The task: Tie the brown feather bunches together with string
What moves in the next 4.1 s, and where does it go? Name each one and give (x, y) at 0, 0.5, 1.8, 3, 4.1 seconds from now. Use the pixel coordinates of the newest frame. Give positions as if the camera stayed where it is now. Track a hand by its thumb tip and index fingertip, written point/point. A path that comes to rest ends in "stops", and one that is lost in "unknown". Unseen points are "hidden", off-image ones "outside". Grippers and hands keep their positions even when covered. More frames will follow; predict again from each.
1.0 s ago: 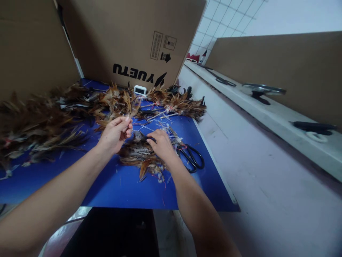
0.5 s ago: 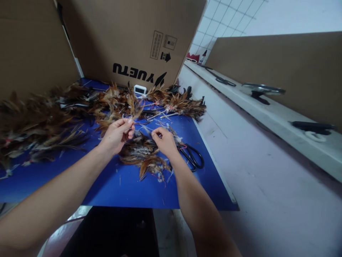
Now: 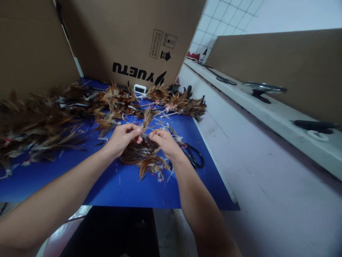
loose brown feather: (148, 136) (149, 135) (154, 131) (154, 129) (151, 130)
right hand: (149, 136)/(150, 139) (143, 138)/(146, 133) (144, 133)/(144, 133) (147, 132)/(149, 132) (152, 131)/(151, 129)

